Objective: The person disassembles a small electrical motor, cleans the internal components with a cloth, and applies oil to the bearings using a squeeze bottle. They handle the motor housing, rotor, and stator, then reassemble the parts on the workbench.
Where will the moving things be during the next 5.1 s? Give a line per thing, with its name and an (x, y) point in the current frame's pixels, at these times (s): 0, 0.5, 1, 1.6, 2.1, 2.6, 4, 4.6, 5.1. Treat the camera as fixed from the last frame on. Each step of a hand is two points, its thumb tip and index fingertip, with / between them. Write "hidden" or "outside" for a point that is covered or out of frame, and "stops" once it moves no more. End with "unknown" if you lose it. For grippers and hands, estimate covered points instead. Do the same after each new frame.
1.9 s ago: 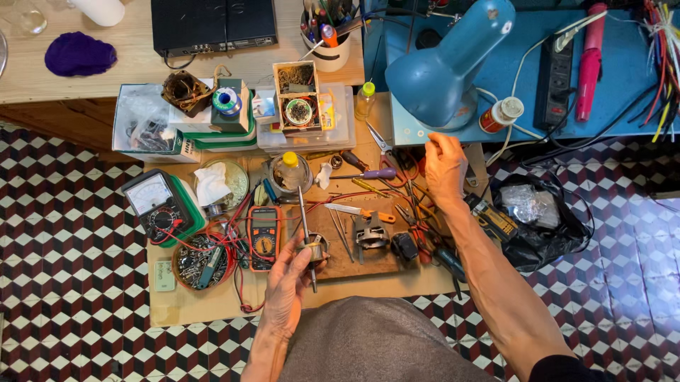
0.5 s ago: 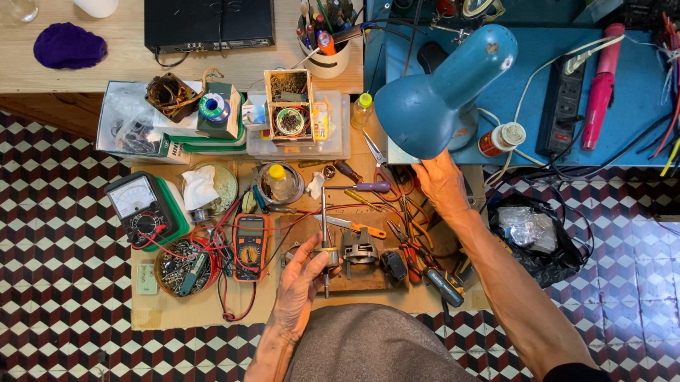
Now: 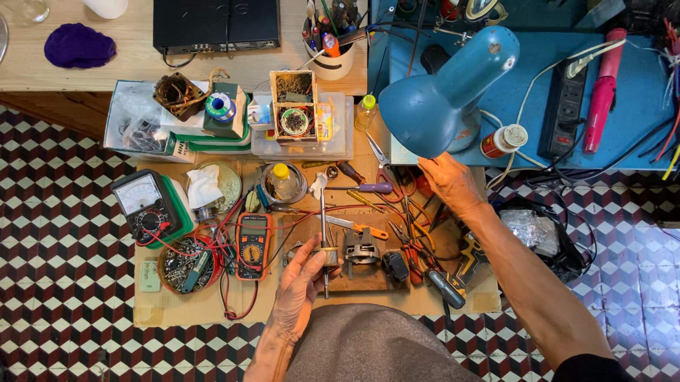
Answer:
metal motor rotor with shaft: (326, 256) (339, 241) (328, 188) (326, 195) (324, 196) (323, 196) (338, 202) (348, 202) (331, 215)
left hand: (318, 256)/(322, 237) (329, 245)/(335, 226) (331, 198)/(319, 183) (329, 206)/(315, 192) (326, 205)/(314, 193) (326, 206)/(316, 194) (338, 212)/(332, 195) (348, 214)/(342, 196) (332, 215)/(334, 213)
right hand: (423, 169)/(420, 160) (416, 171)/(406, 173) (386, 192)/(375, 190) (373, 194)/(363, 189) (379, 194)/(366, 193) (373, 198)/(364, 193) (370, 215)/(371, 196) (372, 212)/(373, 204) (410, 160)/(413, 147)

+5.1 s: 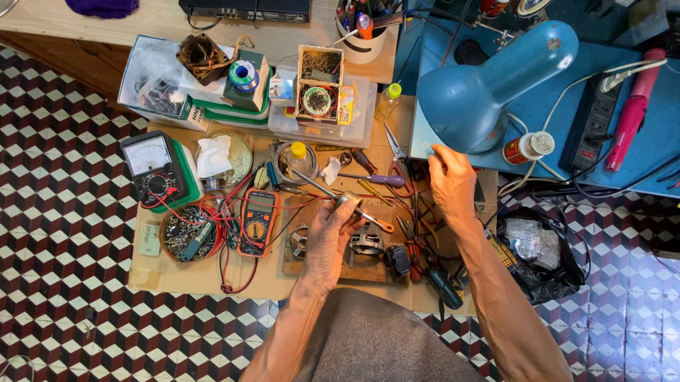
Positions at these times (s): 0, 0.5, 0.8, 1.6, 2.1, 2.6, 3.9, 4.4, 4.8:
metal motor rotor with shaft: (346, 204) (344, 211) (358, 220) (364, 243) (370, 242) (361, 243) (359, 257) (352, 261) (369, 264)
left hand: (347, 205)/(348, 202) (346, 213)/(346, 206) (362, 226)/(359, 213) (371, 252)/(362, 231) (379, 251)/(366, 227) (369, 255)/(357, 230) (362, 272)/(354, 242) (359, 278)/(356, 246) (370, 282)/(366, 252)
right hand: (431, 157)/(436, 144) (431, 167)/(429, 157) (451, 163)/(444, 163) (433, 177)/(424, 177) (425, 179)/(413, 179) (402, 178)/(396, 171) (425, 205)/(418, 206) (429, 221)/(425, 225) (434, 215)/(424, 219)

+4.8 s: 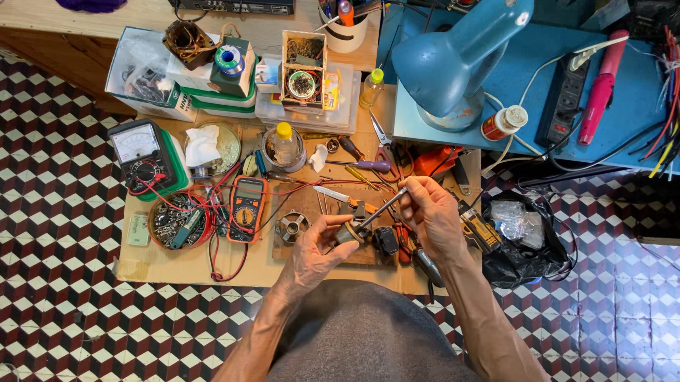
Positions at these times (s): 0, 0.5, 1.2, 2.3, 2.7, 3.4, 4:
metal motor rotor with shaft: (354, 231) (358, 233) (349, 227) (361, 214) (411, 206) (420, 147) (502, 156)
left hand: (355, 246)/(351, 220) (368, 248)/(357, 221) (352, 231)/(354, 214) (355, 215)/(353, 205) (415, 216)/(393, 194) (295, 240)/(302, 236) (336, 226)/(348, 226)
right hand: (414, 182)/(405, 187) (418, 180)/(411, 187) (414, 182)/(407, 185) (385, 200)/(373, 199) (402, 207)/(415, 195) (407, 150)/(437, 116) (480, 160)/(510, 145)

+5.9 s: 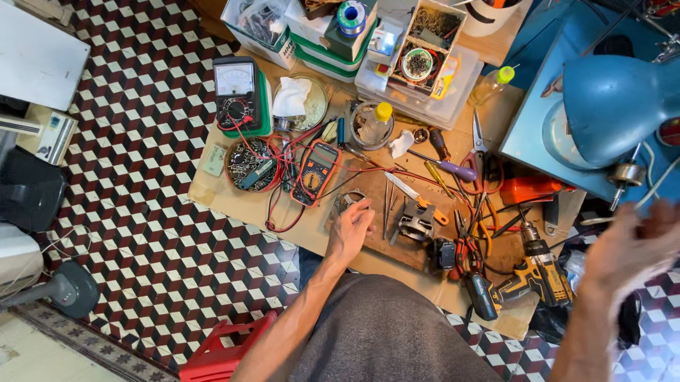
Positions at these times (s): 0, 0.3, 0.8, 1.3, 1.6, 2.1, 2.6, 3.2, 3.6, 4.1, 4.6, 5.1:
motor stator with copper windings and wires: (322, 5) (322, 5) (322, 5) (322, 5) (322, 5) (322, 5) (322, 5) (322, 5) outside outside (250, 103) (374, 212)
white cleaning cloth: (291, 97) (291, 97) (304, 74) (334, 136) (354, 194) (359, 225) (322, 208) (347, 201) (368, 245) (378, 235) (345, 213) (440, 250)
left hand: (370, 212)/(370, 202) (341, 181)/(346, 186) (323, 116)/(323, 110) (348, 172)/(355, 167) (365, 229)/(378, 219) (381, 237)/(393, 222) (356, 203)/(353, 210) (326, 63)/(296, 24) (350, 25)/outside outside (235, 89)/(281, 96) (350, 191)/(377, 196)
right hand: (649, 204)/(664, 192) (401, 220)/(419, 197) (388, 227)/(411, 216) (373, 205)/(366, 198) (393, 228)/(379, 222) (405, 237)/(392, 232) (352, 221)/(360, 195) (390, 222)/(394, 210) (405, 257)/(412, 245) (414, 252)/(422, 241) (397, 223)/(400, 209) (439, 259)/(440, 246)

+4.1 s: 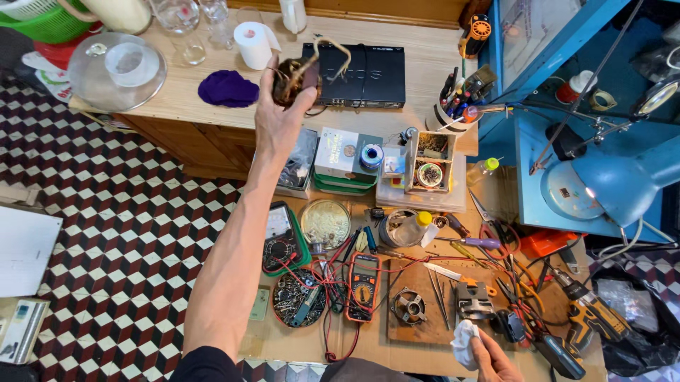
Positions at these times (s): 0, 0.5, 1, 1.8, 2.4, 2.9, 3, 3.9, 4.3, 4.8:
motor stator with copper windings and wires: (296, 83) (373, 276) (468, 326) (473, 312) (480, 314) (489, 305) (490, 304) (505, 313) (510, 311) (517, 310)
white cleaning cloth: (464, 344) (471, 330) (536, 339) (512, 295) hidden hidden hidden (502, 301) (517, 304) (520, 306)
left hand: (314, 93)/(278, 55) (338, 266)/(364, 254) (432, 312)/(448, 306) (452, 293)/(459, 302) (462, 300)/(465, 310) (482, 302)/(470, 294) (488, 302)/(469, 291) (515, 323)/(473, 284) (534, 338)/(481, 279) (526, 341)/(469, 276)
right hand: (475, 341)/(474, 327) (475, 325)/(469, 309) (525, 344)/(517, 331) (500, 328)/(492, 309) (486, 334)/(476, 325) (488, 326)/(481, 319) (494, 333)/(494, 324) (509, 327)/(497, 326) (529, 331)/(528, 341) (533, 343)/(512, 334)

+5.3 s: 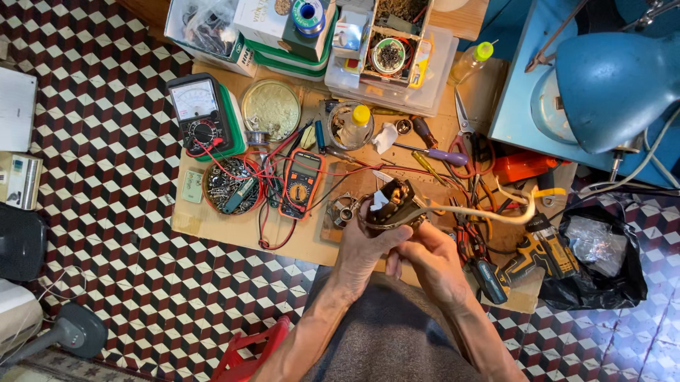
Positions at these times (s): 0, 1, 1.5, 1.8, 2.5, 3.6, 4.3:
motor stator with copper windings and wires: (394, 207) (402, 219) (410, 225) (417, 227) (419, 217) (430, 175) (429, 180)
white cleaning cloth: (378, 201) (393, 208) (403, 222) (411, 226) (411, 221) (510, 241) (446, 178)
left hand: (406, 233)/(401, 209) (413, 245)/(406, 209) (422, 264)/(412, 205) (429, 267)/(419, 209) (428, 249)/(414, 179) (431, 205)/(431, 140) (423, 202)/(437, 142)
right hand: (406, 241)/(395, 236) (423, 234)/(418, 237) (436, 245)/(427, 249) (457, 233)/(424, 229) (435, 243)/(423, 237) (527, 243)/(517, 233) (452, 198)/(449, 178)

